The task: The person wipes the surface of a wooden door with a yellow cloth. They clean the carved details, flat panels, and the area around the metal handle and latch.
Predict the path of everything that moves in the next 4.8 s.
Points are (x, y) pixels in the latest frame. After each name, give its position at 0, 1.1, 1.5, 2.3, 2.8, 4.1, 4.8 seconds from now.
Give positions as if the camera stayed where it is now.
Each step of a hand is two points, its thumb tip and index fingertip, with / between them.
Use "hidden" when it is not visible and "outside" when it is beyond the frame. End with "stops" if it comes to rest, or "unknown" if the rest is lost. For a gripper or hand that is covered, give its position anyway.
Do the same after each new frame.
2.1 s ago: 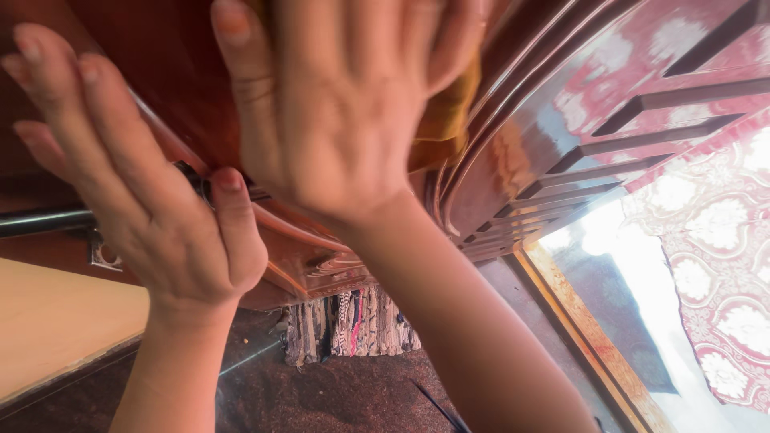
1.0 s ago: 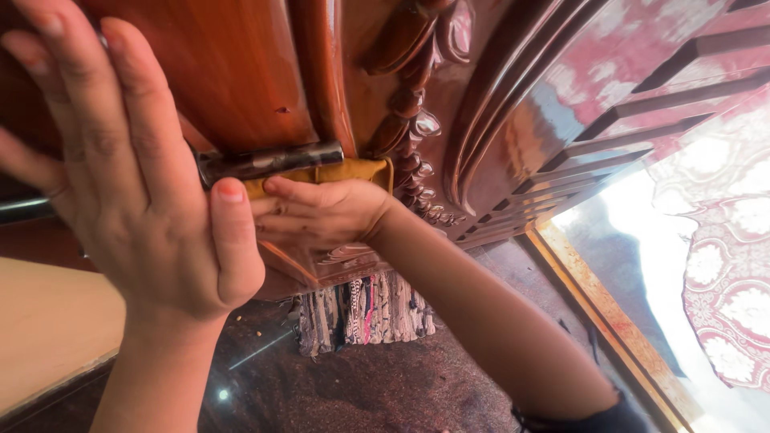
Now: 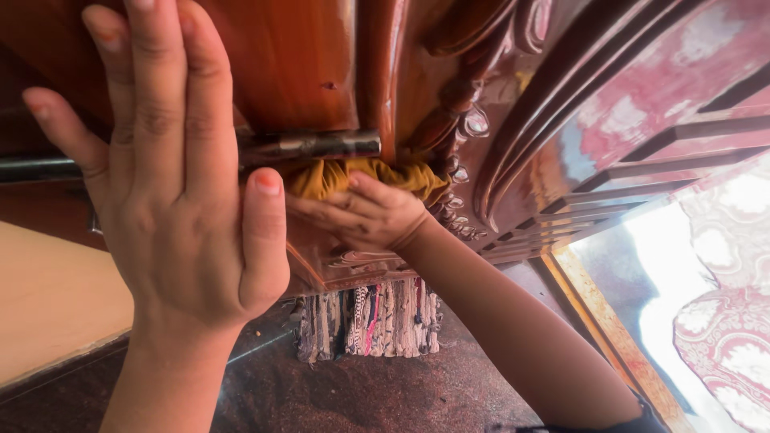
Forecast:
yellow cloth: (359, 178) (414, 200) (406, 211) (350, 181) (374, 158) (270, 280) (262, 237)
left hand: (250, 165)/(184, 22) (327, 218)/(321, 87) (282, 246)/(273, 194) (285, 250)/(274, 196) (287, 249)/(275, 199) (188, 284)/(196, 229) (218, 266)/(173, 210)
right hand: (329, 223)/(303, 202) (364, 231)/(347, 213) (365, 244)/(347, 228) (343, 203)/(356, 169) (358, 197)/(381, 177) (264, 306)/(239, 306) (275, 254)/(249, 230)

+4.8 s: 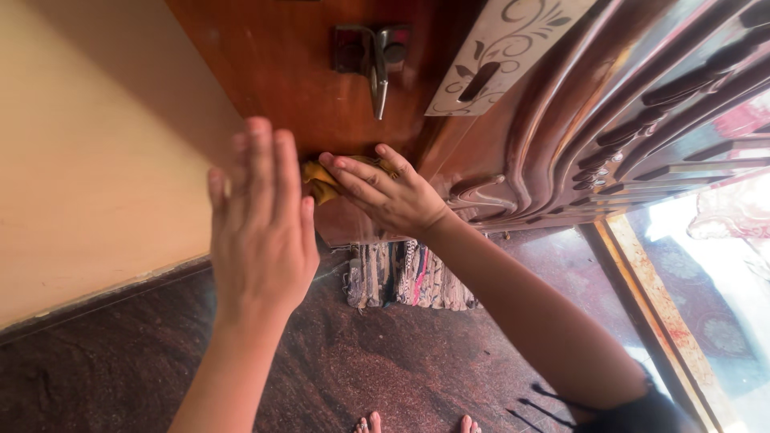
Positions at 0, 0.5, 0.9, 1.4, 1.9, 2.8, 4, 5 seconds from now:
yellow cloth: (334, 177) (389, 154) (387, 145) (266, 112) (365, 176) (561, 55) (519, 195) (541, 209)
left hand: (303, 193)/(270, 134) (276, 202)/(286, 129) (288, 205)/(307, 138) (254, 199)/(230, 132) (274, 198)/(277, 117) (518, 137)/(526, 68) (513, 99)/(520, 8) (428, 147)/(444, 98)
right hand: (344, 195)/(325, 167) (386, 143)/(425, 117) (399, 139)/(423, 111) (279, 149)/(265, 112) (358, 207)/(332, 183) (562, 112)/(574, 90) (495, 213)/(474, 210) (510, 237)/(496, 219)

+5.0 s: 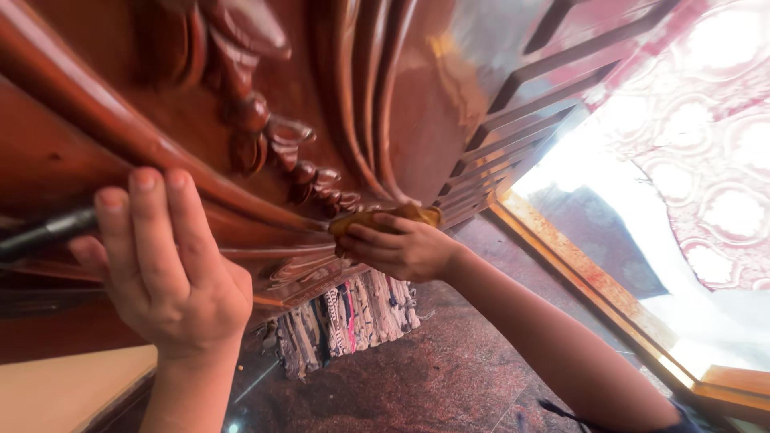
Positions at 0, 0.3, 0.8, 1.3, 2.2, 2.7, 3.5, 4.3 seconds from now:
yellow cloth: (383, 221) (482, 65) (405, 11) (398, 194) (400, 188) (426, 208) (481, 172) outside
left hand: (186, 235)/(173, 184) (216, 252)/(187, 201) (357, 153)/(317, 41) (362, 26)/outside (333, 51)/outside (287, 39)/outside (296, 56)/outside outside
right hand: (369, 258)/(343, 251) (448, 138)/(458, 101) (368, 87)/(401, 21) (382, 222)/(355, 228) (389, 219)/(373, 197) (405, 235)/(396, 231) (461, 213)/(449, 198) outside

